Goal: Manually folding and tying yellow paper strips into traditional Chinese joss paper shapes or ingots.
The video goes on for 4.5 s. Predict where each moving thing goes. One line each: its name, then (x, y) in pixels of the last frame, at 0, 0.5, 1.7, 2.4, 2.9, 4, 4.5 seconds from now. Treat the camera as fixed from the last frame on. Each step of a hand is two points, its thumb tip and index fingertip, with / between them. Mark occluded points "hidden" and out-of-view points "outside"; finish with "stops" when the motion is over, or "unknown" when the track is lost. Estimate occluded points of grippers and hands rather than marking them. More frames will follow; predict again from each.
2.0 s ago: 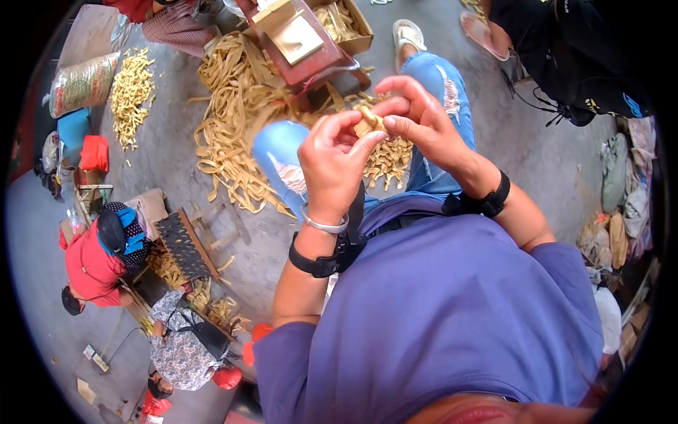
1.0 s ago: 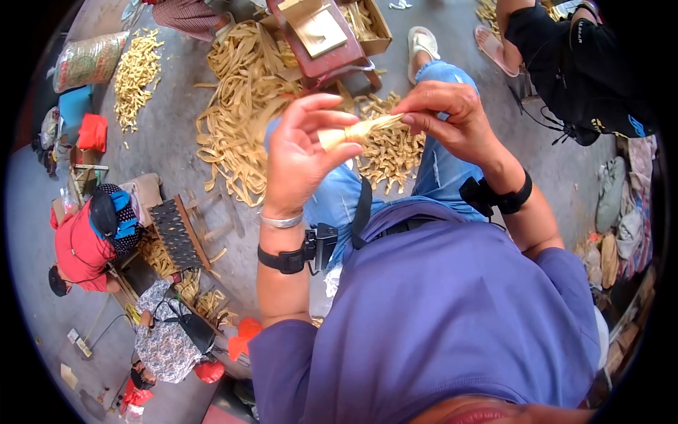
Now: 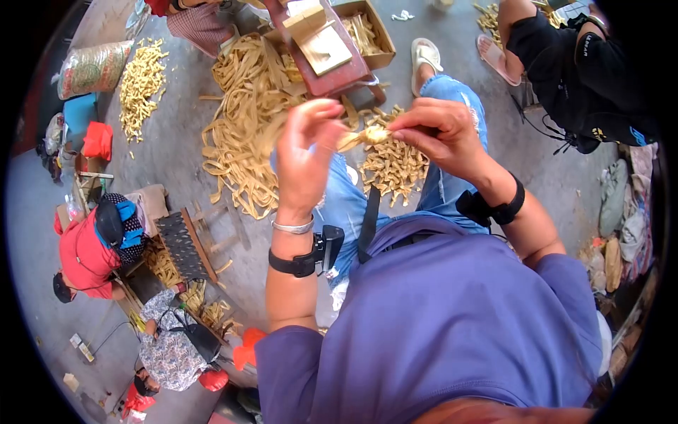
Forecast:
long yellow paper strip: (372, 135) (355, 79) (369, 48) (447, 134) (429, 170) (410, 180) (405, 197)
left hand: (344, 121)/(336, 109) (346, 81)/(347, 76) (359, 81)/(374, 91) (437, 143)/(432, 139) (420, 170)/(423, 159) (414, 192)/(406, 182) (374, 199)/(366, 202)
right hand: (396, 135)/(397, 127) (368, 75)/(364, 70) (371, 38)/(364, 35) (460, 116)/(449, 112) (437, 175)/(431, 165) (430, 188)/(412, 171) (434, 199)/(421, 187)

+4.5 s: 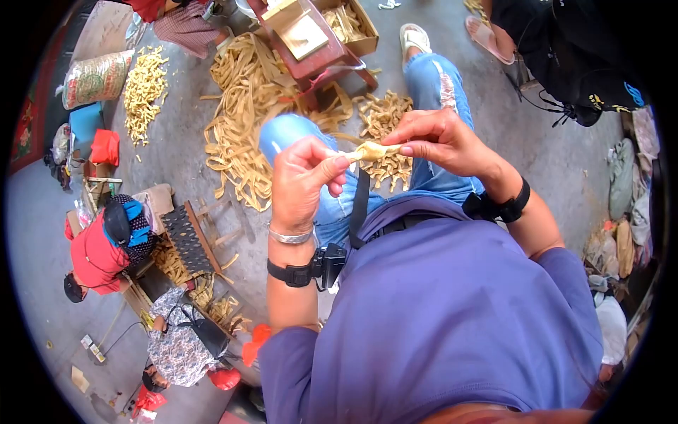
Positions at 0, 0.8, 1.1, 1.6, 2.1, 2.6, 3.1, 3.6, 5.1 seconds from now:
long yellow paper strip: (371, 152) (336, 75) (318, 51) (299, 24) (333, 3) (389, 59) (405, 56) (403, 128) (392, 140)
left hand: (339, 156)/(332, 160) (333, 75)/(334, 73) (310, 57)/(315, 60) (289, 27)/(294, 34) (308, 51)/(325, 52) (395, 45)/(401, 43) (394, 88)/(397, 77) (390, 130)/(386, 101) (389, 145)/(375, 154)
right hand: (402, 152)/(388, 141) (352, 78)/(344, 68) (334, 49)/(324, 41) (310, 18)/(311, 18) (341, 6)/(335, 7) (424, 72)/(416, 63) (424, 50)/(415, 45) (410, 137)/(408, 127) (404, 152)/(395, 127)

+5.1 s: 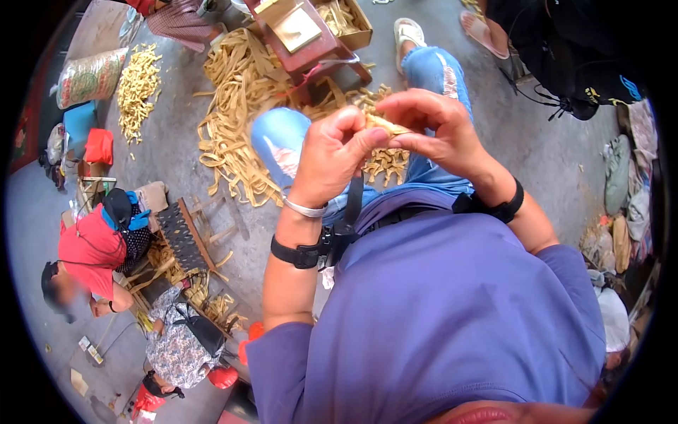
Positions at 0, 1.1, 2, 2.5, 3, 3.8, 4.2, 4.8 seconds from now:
long yellow paper strip: (383, 125) (358, 119) (342, 73) (295, 24) (294, 22) (397, 52) (496, 126) (409, 124)
left hand: (381, 131)/(367, 140) (343, 105)/(358, 124) (340, 79)/(336, 78) (287, 31)/(294, 38) (274, 30)/(278, 38) (406, 57)/(373, 33) (489, 121)/(483, 59) (399, 117)/(413, 105)
right hand: (396, 138)/(387, 112) (369, 130)/(375, 118) (354, 76)/(348, 65) (308, 17)/(306, 14) (305, 13)/(306, 11) (410, 124)/(409, 119) (517, 173)/(521, 163) (400, 112)/(395, 112)

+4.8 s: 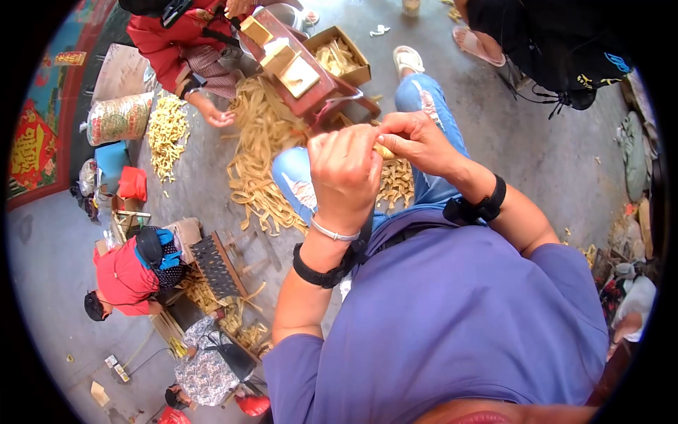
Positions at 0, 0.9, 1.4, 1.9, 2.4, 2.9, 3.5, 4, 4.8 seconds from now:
long yellow paper strip: (382, 149) (372, 146) (361, 146) (348, 155) (340, 130) (290, 81) (298, 56) (348, 97) (378, 150)
left hand: (370, 146)/(377, 134) (363, 146)/(361, 141) (336, 149)/(328, 146) (324, 143)/(345, 142) (332, 132)/(336, 126) (286, 87)/(291, 90) (273, 82)/(292, 84) (341, 85)/(343, 80) (368, 159)/(368, 150)
right hand: (376, 141)/(375, 141) (382, 150)/(369, 140) (387, 144)/(384, 139) (378, 135)/(375, 132) (353, 128)/(353, 120) (300, 73)/(300, 70) (299, 53)/(301, 53) (358, 115)/(356, 114) (382, 160)/(382, 152)

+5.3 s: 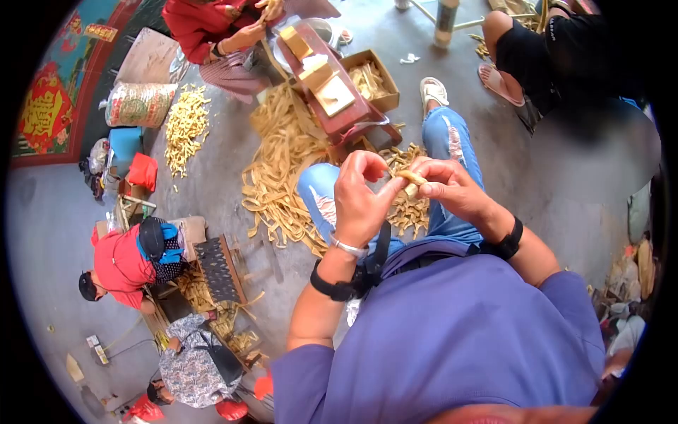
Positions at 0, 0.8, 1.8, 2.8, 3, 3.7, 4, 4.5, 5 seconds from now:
long yellow paper strip: (411, 180) (375, 176) (366, 172) (347, 133) (344, 132) (328, 88) (331, 88) (370, 110) (445, 136)
left hand: (392, 178)/(388, 175) (347, 179)/(347, 185) (348, 167)/(352, 187) (332, 124)/(342, 137) (328, 116)/(335, 122) (316, 92)/(319, 91) (312, 95)/(316, 94) (353, 106)/(372, 105) (436, 165)/(430, 155)
right hand: (423, 187)/(413, 187) (405, 177)/(400, 171) (384, 167)/(388, 171) (365, 134)/(368, 139) (361, 132)/(365, 137) (337, 80)/(338, 79) (335, 79)/(337, 78) (377, 110)/(373, 105) (458, 134)/(451, 127)

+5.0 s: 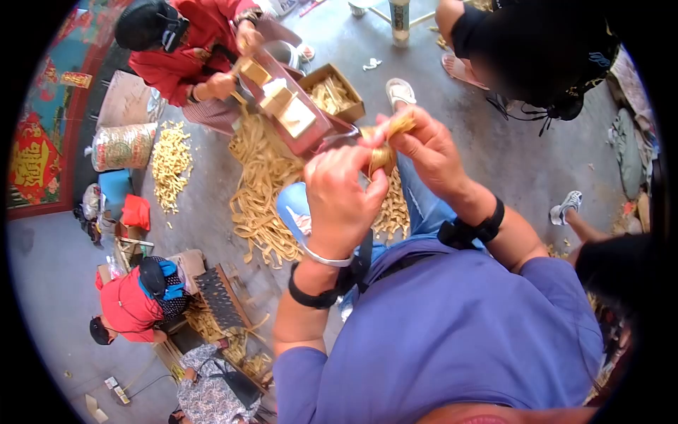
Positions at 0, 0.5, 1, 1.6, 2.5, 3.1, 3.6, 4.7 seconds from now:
long yellow paper strip: (383, 143) (373, 181) (377, 182) (372, 185) (352, 195) (335, 195) (327, 179) (344, 191)
left hand: (380, 173)/(373, 165) (371, 190)/(369, 182) (367, 188)/(362, 186) (378, 195)/(375, 191) (329, 196)/(334, 211) (338, 203)/(329, 197) (326, 200)/(311, 174) (337, 187)/(340, 187)
right hand: (395, 139)/(388, 133) (377, 189)/(375, 183) (381, 189)/(374, 184) (377, 193)/(367, 186) (371, 198)/(361, 183) (351, 194)/(339, 179) (343, 178)/(331, 162) (360, 195)/(364, 185)

